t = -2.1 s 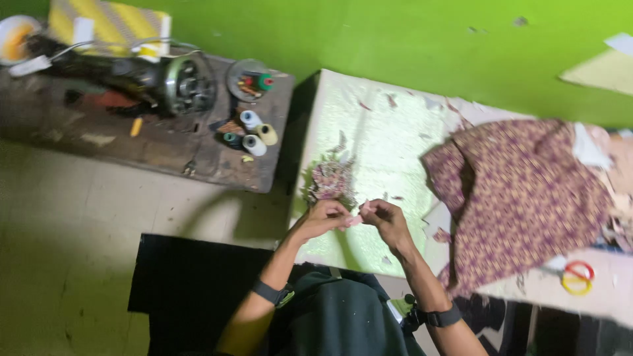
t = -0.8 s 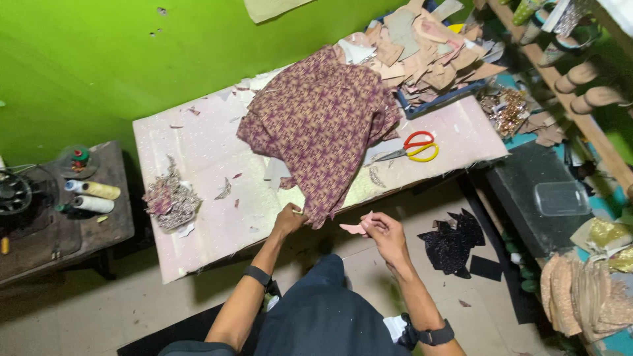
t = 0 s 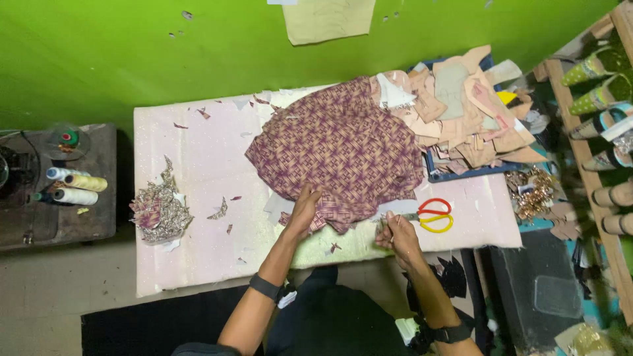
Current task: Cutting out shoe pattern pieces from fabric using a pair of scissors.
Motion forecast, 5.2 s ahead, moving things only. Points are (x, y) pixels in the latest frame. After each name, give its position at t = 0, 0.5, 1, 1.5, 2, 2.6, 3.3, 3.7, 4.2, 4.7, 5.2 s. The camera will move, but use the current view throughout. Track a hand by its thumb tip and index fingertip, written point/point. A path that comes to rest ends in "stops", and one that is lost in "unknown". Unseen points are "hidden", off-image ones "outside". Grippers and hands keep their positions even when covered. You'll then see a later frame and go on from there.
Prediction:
small pink pattern template: hidden hidden hidden hidden hidden hidden hidden (386, 162) (325, 175) (322, 175) (320, 178)
purple and gold patterned fabric: (334, 150) (339, 145) (334, 146) (333, 144) (343, 141) (333, 136) (334, 146) stops
left hand: (319, 190)/(312, 182) (324, 165)/(326, 154) (327, 171)/(330, 160) (324, 158)/(329, 155) (285, 119)/(293, 118) (275, 119)/(284, 112) (312, 152)/(317, 141) (318, 155)/(326, 144) (304, 162)/(314, 158) (295, 167)/(313, 164) (295, 165)/(315, 165)
right hand: (394, 212)/(388, 226) (378, 165)/(387, 167) (344, 156)/(334, 161) (366, 122)/(350, 103) (385, 107)/(406, 98) (378, 100)/(397, 100) (388, 109)/(399, 120) (383, 120)/(378, 135) (338, 157)/(335, 163) (333, 157)/(333, 163) (332, 163)/(334, 163)

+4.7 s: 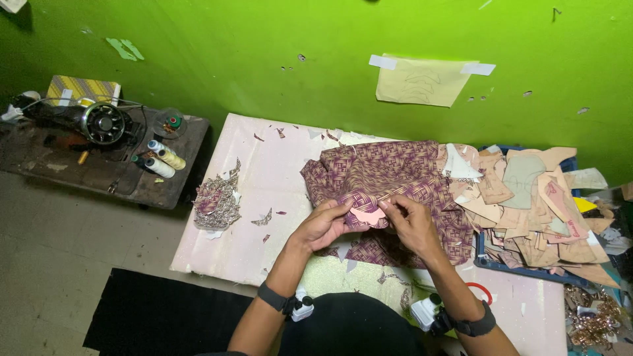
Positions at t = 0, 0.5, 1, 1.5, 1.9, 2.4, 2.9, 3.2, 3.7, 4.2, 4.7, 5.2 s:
small pink pattern template: (368, 216) (366, 217) (368, 218) (370, 211) (373, 214) (376, 215) (378, 215) (376, 214) (395, 218) (401, 219) (391, 215) (366, 194)
purple and gold patterned fabric: (388, 194) (391, 194) (391, 192) (391, 190) (394, 190) (395, 189) (396, 188) (395, 192) (420, 199) (423, 200) (419, 198) (400, 204)
scissors with red and yellow handles: (475, 293) (475, 293) (475, 293) (475, 293) (475, 293) (475, 293) (475, 293) (475, 293) (475, 293) (484, 294) (474, 302) (426, 290)
left hand: (348, 200)/(364, 203) (348, 198)/(365, 205) (367, 220)/(371, 210) (365, 212)/(370, 202) (371, 217)/(374, 209) (371, 220)/(371, 203) (369, 222)/(366, 197) (367, 223)/(359, 190) (388, 226)/(383, 203) (396, 227)/(382, 203) (386, 225)/(374, 200) (358, 205)/(353, 182)
right hand: (383, 204)/(382, 208) (381, 208)/(382, 209) (380, 209)/(383, 208) (387, 213)/(397, 198) (382, 202)/(394, 193) (384, 203)/(397, 193) (386, 204)/(395, 198) (417, 233)/(424, 215) (466, 294)/(474, 291) (469, 301)/(466, 289) (460, 316)/(468, 302) (410, 300)/(404, 290)

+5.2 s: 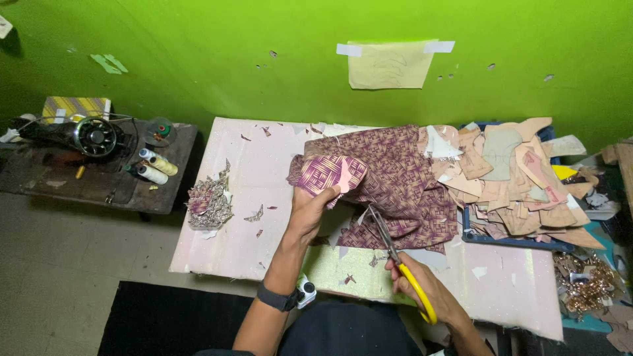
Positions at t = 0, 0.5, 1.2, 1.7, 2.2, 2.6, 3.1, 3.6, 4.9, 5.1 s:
small pink pattern template: (344, 177) (350, 173) (357, 172) (354, 173) (353, 175) (356, 176) (353, 176) (354, 182) (353, 187) (354, 190)
purple and gold patterned fabric: (378, 184) (373, 183) (368, 177) stops
scissors with red and yellow handles: (395, 257) (357, 232) (355, 214) (351, 214) (350, 216) (352, 218) (349, 217) (355, 220) (358, 224) (355, 226)
left hand: (337, 188)/(332, 167) (343, 185)/(340, 164) (349, 183)/(347, 167) (348, 183)/(344, 165) (347, 186)/(342, 166) (349, 188)/(344, 169) (346, 186)/(339, 165) (345, 192)/(344, 173) (343, 196)/(342, 173) (343, 199)/(341, 176)
right hand: (395, 276)/(391, 267) (361, 244)/(350, 247) (363, 225)/(349, 228) (360, 228)/(352, 234) (357, 230)/(351, 236) (362, 233)/(350, 237) (354, 231)/(348, 239) (369, 232)/(360, 242) (362, 234)/(363, 250) (368, 238)/(363, 253)

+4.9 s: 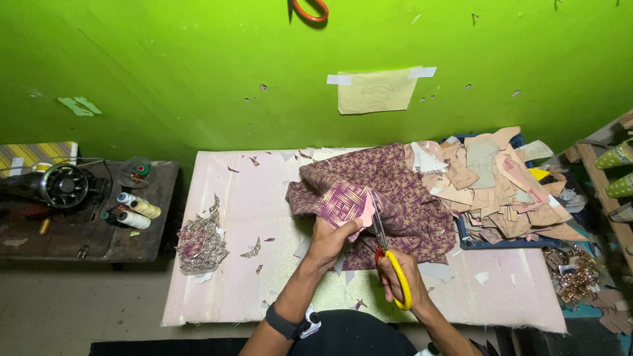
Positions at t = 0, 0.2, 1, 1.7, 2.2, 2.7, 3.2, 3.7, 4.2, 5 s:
small pink pattern template: (367, 211) (367, 214) (367, 215) (355, 222) (345, 241) (340, 263) (332, 270) (335, 270) stops
purple and gold patterned fabric: (378, 202) (378, 202) (378, 202) (376, 201) (372, 204) (365, 207) (360, 211) stops
scissors with red and yellow handles: (384, 248) (386, 251) (384, 247) (393, 255) (392, 264) (396, 270) (400, 273) (402, 270) (398, 269) (394, 267)
left hand: (359, 221)/(353, 197) (358, 224)/(352, 201) (360, 225)/(357, 205) (344, 231)/(346, 201) (332, 247)/(336, 217) (322, 266)/(336, 240) (315, 270)/(335, 255) (317, 269)/(324, 262) (318, 270)/(334, 258) (321, 271)/(341, 257)
right hand: (382, 256)/(382, 272) (391, 260)/(384, 276) (392, 256)/(378, 271) (398, 266)/(393, 278) (405, 274)/(400, 288) (411, 284)/(408, 287) (417, 291)/(419, 279) (417, 300)/(421, 277) (415, 302)/(412, 271) (420, 303)/(413, 270)

